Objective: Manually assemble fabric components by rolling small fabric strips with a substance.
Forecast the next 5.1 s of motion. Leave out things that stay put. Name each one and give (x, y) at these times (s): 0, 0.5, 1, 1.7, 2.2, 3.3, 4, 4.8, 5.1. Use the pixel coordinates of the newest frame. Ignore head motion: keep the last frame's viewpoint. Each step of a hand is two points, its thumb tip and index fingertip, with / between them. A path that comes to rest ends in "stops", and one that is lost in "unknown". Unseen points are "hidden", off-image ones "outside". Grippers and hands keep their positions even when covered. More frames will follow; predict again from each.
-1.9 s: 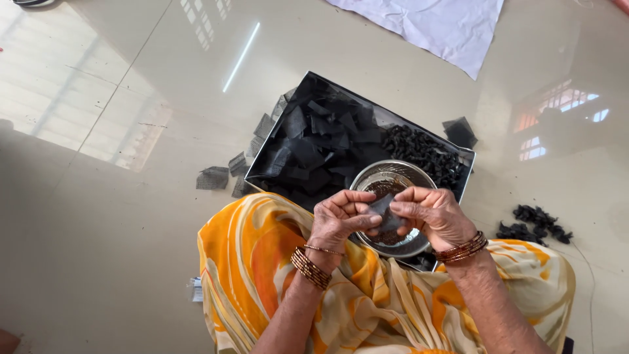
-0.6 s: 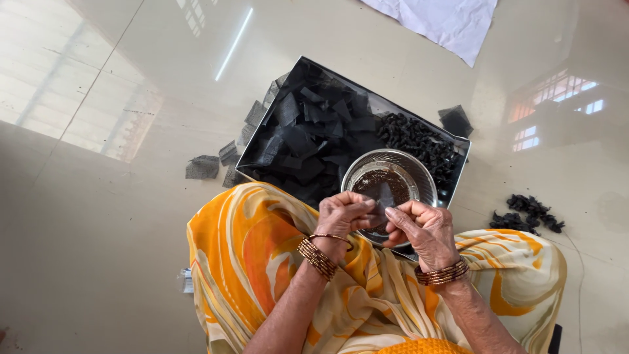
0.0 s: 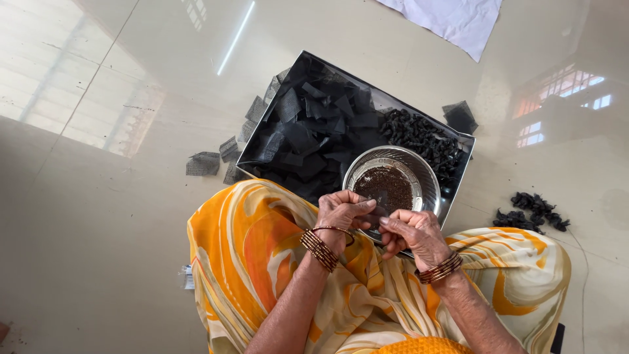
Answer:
small black fabric square: (378, 215) (376, 206) (377, 206) (379, 206) (379, 198) (381, 208) (379, 205) (387, 210) (391, 211)
small metal spoon: hidden hidden hidden (394, 209) hidden (394, 231) hidden hidden hidden
left hand: (371, 199)/(364, 206) (370, 197)/(363, 202) (370, 195)/(365, 195) (371, 198)/(370, 199) (368, 194)/(369, 187) (371, 201)/(376, 194) (370, 199)/(377, 193) (375, 199)/(378, 201) (378, 201)/(381, 199)
right hand: (385, 219)/(384, 231) (389, 207)/(395, 204) (386, 217)/(383, 214) (394, 203)/(392, 203) (381, 227)/(383, 226) (402, 204)/(405, 208) (389, 207)/(388, 210) (399, 206)/(396, 204) (408, 209)/(401, 204)

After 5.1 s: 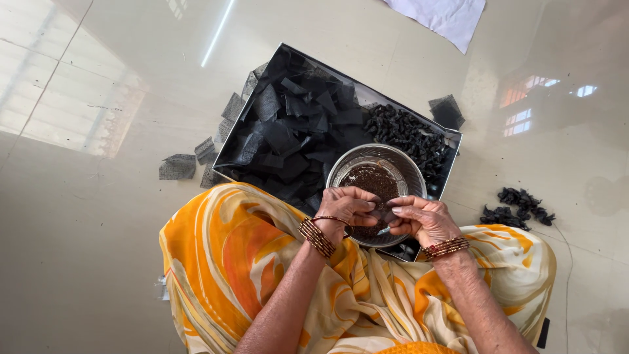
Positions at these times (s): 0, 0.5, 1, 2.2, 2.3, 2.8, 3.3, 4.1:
small black fabric square: (383, 211) (383, 216) (378, 220) (367, 207) (368, 211) (374, 219) (371, 221) (379, 220)
left hand: (370, 202)/(373, 199) (372, 205)/(377, 204) (371, 221)/(376, 217) (361, 211)/(361, 207) (361, 211)/(360, 208) (367, 216)/(366, 215) (365, 210)/(367, 215) (377, 214)/(371, 212)
right hand: (401, 209)/(393, 204) (395, 224)/(389, 211) (383, 221)/(387, 218) (374, 210)/(373, 215) (373, 214)/(367, 210) (378, 222)/(372, 213) (378, 220)/(374, 215) (391, 224)/(382, 212)

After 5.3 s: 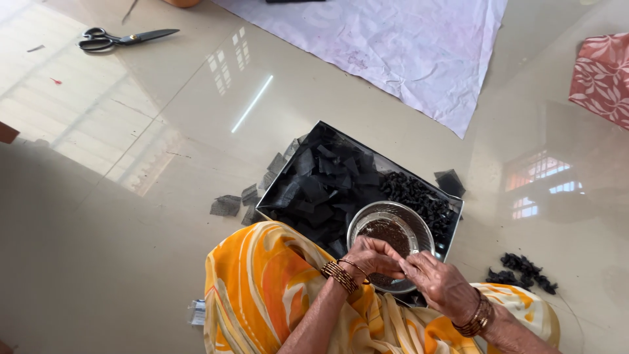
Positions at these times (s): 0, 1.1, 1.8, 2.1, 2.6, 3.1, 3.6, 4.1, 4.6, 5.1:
small black fabric square: (404, 267) (405, 280) (406, 283) (405, 276) (410, 286) (400, 277) (402, 284) (401, 267) (400, 269) (399, 258)
left hand: (397, 262)/(398, 259) (399, 279)/(400, 276) (396, 288)/(401, 285) (401, 282)/(398, 281) (401, 285)/(404, 292) (397, 277)/(395, 277) (402, 289)/(402, 286) (393, 266)/(398, 269) (397, 276)/(395, 272) (395, 262)/(392, 264)
right hand: (417, 279)/(401, 256) (420, 282)/(398, 262) (405, 283)/(408, 291) (417, 288)/(410, 275) (419, 304)/(413, 303) (409, 293)/(404, 265) (410, 288)/(411, 284) (403, 276)/(405, 265) (401, 271)/(406, 272) (411, 276)/(406, 254)

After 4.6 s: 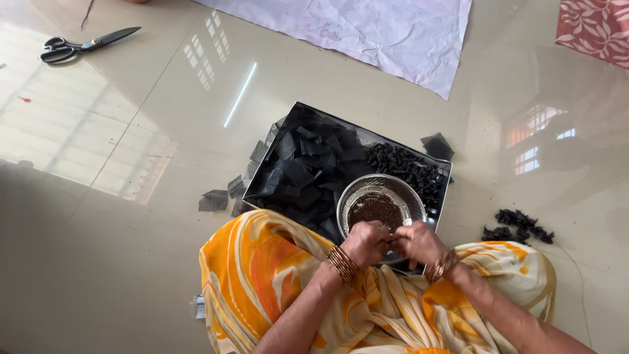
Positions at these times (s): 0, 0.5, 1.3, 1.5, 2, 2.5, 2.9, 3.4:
small black fabric square: (392, 239) (389, 229) (386, 236) (386, 238) (388, 241) (384, 238) (389, 246) (398, 222)
left hand: (388, 247)/(386, 243) (386, 233)/(383, 236) (387, 240)/(388, 241) (382, 236)/(386, 236) (383, 238)/(386, 240) (376, 243)/(386, 225) (385, 245)/(385, 242) (388, 228)/(399, 222)
right hand: (394, 241)/(399, 241) (403, 245)/(394, 223) (395, 238)/(397, 238) (384, 237)/(387, 242) (395, 247)/(389, 234) (384, 232)/(388, 245) (391, 240)/(395, 252) (399, 214)/(407, 224)

